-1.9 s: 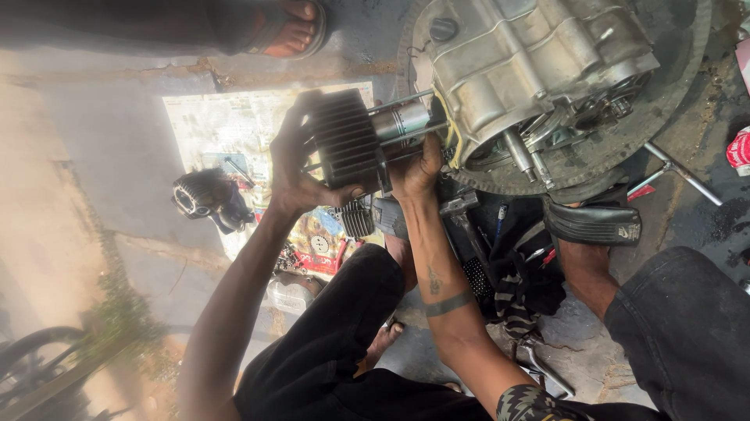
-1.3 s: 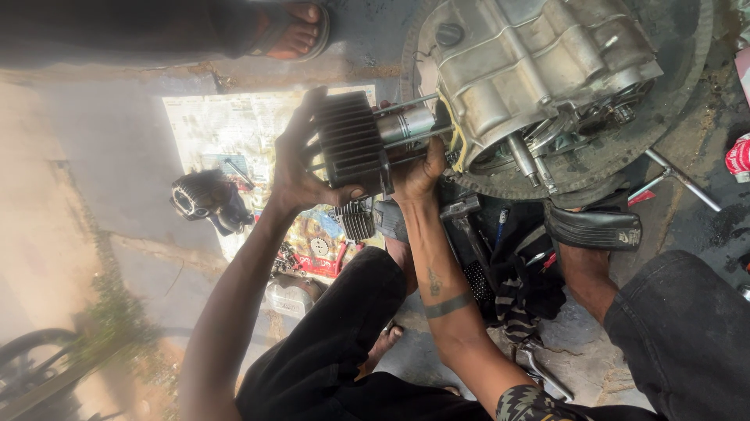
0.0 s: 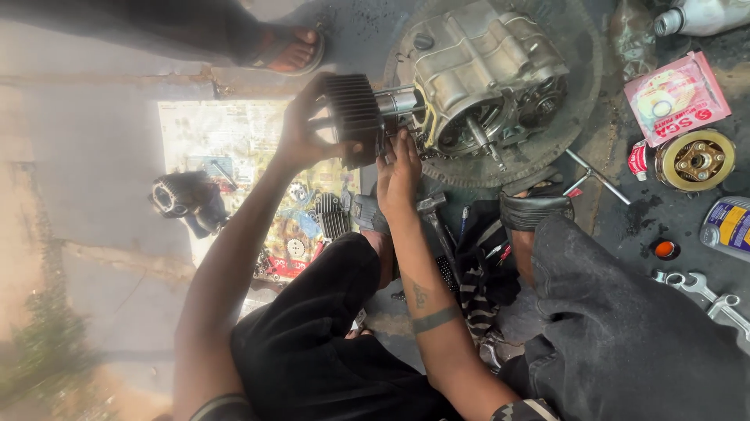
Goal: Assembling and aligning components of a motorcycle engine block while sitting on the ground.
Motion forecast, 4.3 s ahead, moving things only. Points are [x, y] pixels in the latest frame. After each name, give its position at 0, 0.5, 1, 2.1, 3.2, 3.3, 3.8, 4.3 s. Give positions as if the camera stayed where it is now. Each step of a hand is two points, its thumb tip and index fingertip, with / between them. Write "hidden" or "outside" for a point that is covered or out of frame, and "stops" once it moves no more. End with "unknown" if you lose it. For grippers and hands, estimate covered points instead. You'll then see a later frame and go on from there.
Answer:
left hand: [359, 145]/[340, 76] [363, 147]/[347, 84] [359, 149]/[345, 83] [359, 153]/[338, 80] [365, 153]/[333, 72] [367, 152]/[336, 70] [358, 147]/[339, 78] [304, 93]/[332, 86]
right hand: [406, 137]/[396, 127] [398, 143]/[399, 131] [394, 137]/[393, 124] [399, 134]/[388, 122] [403, 129]/[390, 115] [400, 131]/[388, 112] [402, 144]/[393, 131] [353, 164]/[415, 110]

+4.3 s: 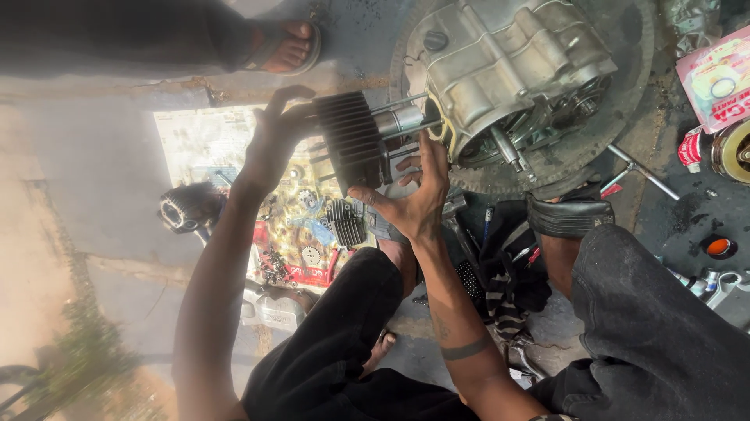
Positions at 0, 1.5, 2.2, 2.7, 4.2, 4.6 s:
black finned cylinder block: [350, 140] [353, 148] [352, 153] [349, 150] [353, 156] [354, 149]
left hand: [290, 126]/[324, 102] [308, 123]/[372, 107] [350, 118]/[380, 131] [327, 126]/[385, 126] [317, 126]/[368, 121] [318, 134]/[370, 129]
right hand: [355, 194]/[422, 125] [397, 189]/[425, 137] [409, 162]/[421, 137] [409, 160]/[423, 137] [337, 203]/[425, 139] [400, 196]/[425, 146]

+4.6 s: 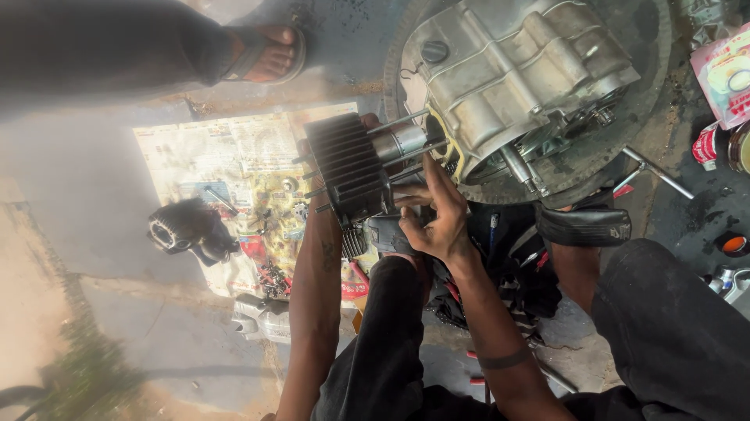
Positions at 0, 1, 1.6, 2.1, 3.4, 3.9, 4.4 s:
black finned cylinder block: [348, 165] [347, 164] [346, 158] [351, 162] [370, 166] [373, 169] [375, 176]
left hand: [308, 153]/[363, 142] [277, 177]/[329, 164] [280, 180]/[332, 165] [312, 146]/[380, 123] [385, 207]/[330, 110] [387, 211]/[350, 122] [388, 218]/[352, 128]
right hand: [400, 211]/[423, 155] [408, 170]/[432, 148] [418, 176]/[431, 143] [417, 192]/[421, 189] [410, 154]/[402, 147] [410, 158]/[400, 133] [413, 164]/[397, 131]

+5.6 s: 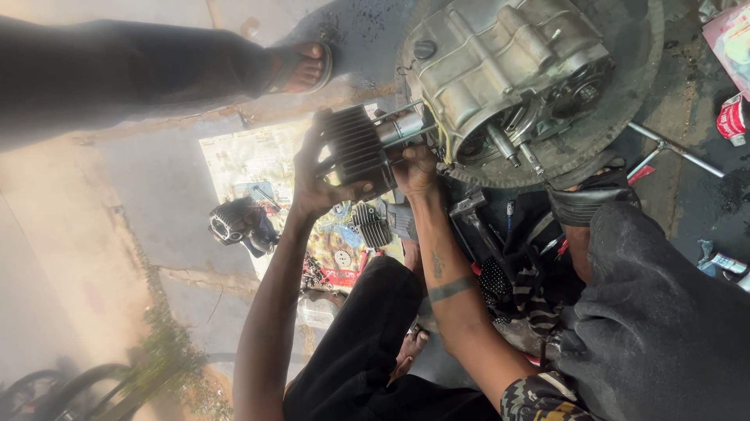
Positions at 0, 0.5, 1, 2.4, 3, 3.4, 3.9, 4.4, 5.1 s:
left hand: [371, 191]/[330, 109] [365, 185]/[326, 102] [362, 182]/[323, 104] [366, 177]/[321, 101] [364, 187]/[322, 102] [367, 190]/[329, 106] [367, 195]/[333, 114] [366, 199]/[334, 118] [366, 196]/[335, 123]
right hand: [405, 153]/[385, 121] [413, 173]/[412, 160] [407, 117]/[410, 115] [401, 121]/[406, 115] [401, 106]/[408, 104] [396, 108]/[403, 109] [400, 109]/[411, 107] [399, 113]/[416, 107] [402, 109]/[418, 105]

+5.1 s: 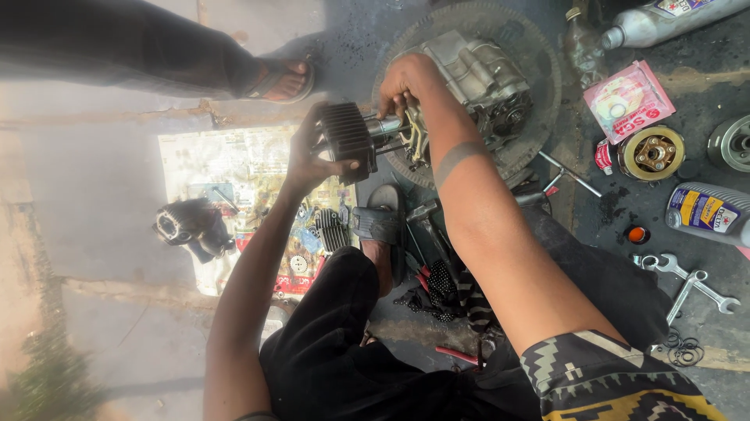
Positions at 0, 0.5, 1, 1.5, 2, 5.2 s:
black finned cylinder block: [348, 140] [345, 138] [351, 144] [361, 142] [352, 145] [327, 160]
left hand: [357, 166]/[336, 105] [354, 162]/[330, 100] [357, 166]/[325, 105] [368, 169]/[339, 103] [362, 172]/[329, 105] [331, 198]/[309, 120]
right hand: [384, 114]/[397, 114] [397, 105]/[394, 106] [393, 156]/[383, 141] [410, 149]/[397, 134] [407, 151]/[393, 135] unknown

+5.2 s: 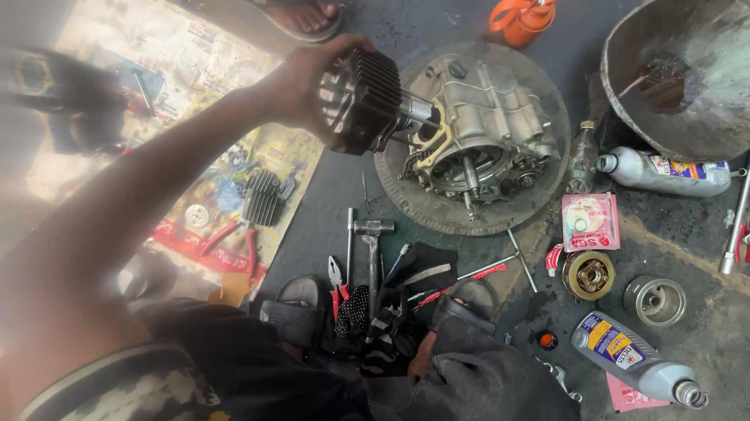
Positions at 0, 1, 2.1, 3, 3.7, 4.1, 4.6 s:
black finned cylinder block: [361, 102] [358, 106] [371, 114] [375, 115] [378, 117] stops
black cloth with pale stripes: [420, 275] [572, 323] [581, 258] stops
left hand: [340, 143]/[367, 51] [334, 142]/[367, 61] [353, 154]/[373, 64] [357, 155]/[378, 63] [360, 158]/[381, 71] stops

